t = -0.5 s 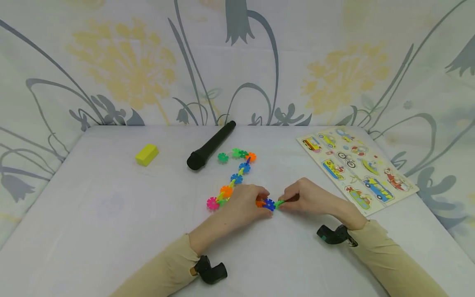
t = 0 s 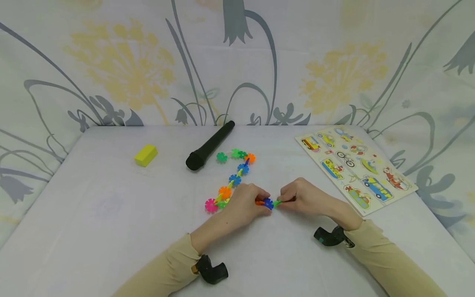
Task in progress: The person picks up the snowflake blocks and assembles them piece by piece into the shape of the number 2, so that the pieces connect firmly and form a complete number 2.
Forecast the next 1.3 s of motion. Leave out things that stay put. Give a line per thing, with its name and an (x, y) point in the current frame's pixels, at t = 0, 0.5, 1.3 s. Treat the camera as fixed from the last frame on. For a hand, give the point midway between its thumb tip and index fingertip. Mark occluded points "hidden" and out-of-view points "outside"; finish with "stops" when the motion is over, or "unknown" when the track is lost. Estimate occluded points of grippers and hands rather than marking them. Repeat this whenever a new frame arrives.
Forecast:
left hand: (273, 203) (274, 204) (220, 202)

